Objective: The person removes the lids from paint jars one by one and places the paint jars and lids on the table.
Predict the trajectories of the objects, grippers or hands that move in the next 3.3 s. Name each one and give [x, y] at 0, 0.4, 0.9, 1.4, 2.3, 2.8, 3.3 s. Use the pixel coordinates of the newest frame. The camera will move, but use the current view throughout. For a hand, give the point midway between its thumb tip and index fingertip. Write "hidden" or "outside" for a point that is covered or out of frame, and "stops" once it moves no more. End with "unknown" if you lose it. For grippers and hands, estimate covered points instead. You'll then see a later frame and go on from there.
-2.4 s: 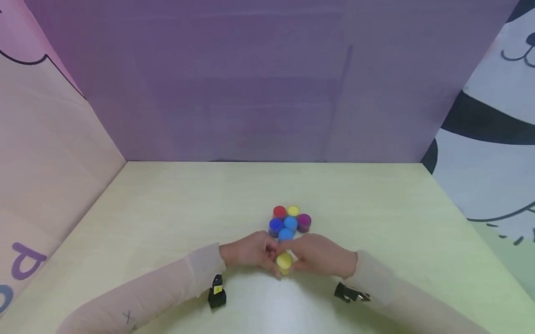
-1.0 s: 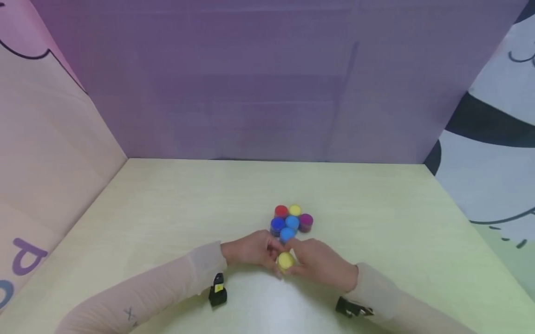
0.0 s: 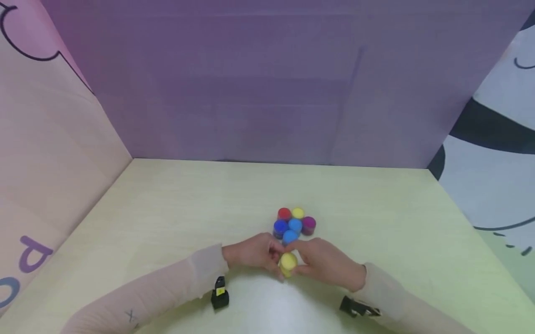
yellow paint jar: [288, 270] [285, 267] [276, 256] [262, 240] [253, 219] [249, 214] [249, 211]
yellow jar lid: [288, 261] [293, 259] [299, 254] [312, 242] [331, 221] [331, 217] [331, 215]
left hand: [288, 272] [289, 269] [280, 259] [267, 243] [255, 220] [252, 216] [251, 213]
right hand: [289, 263] [294, 263] [300, 257] [313, 243] [333, 223] [333, 218] [333, 216]

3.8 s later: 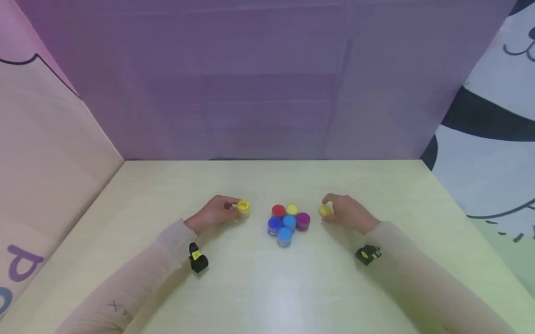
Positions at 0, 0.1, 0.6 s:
right hand: [324, 212] [321, 214] [308, 220]

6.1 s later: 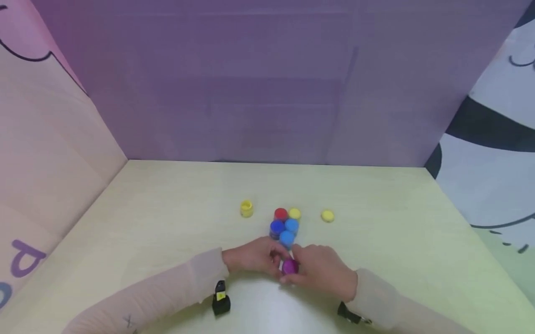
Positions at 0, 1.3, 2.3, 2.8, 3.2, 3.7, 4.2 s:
right hand: [289, 274] [281, 266] [288, 273] [287, 272] [281, 268] [286, 269] [289, 272]

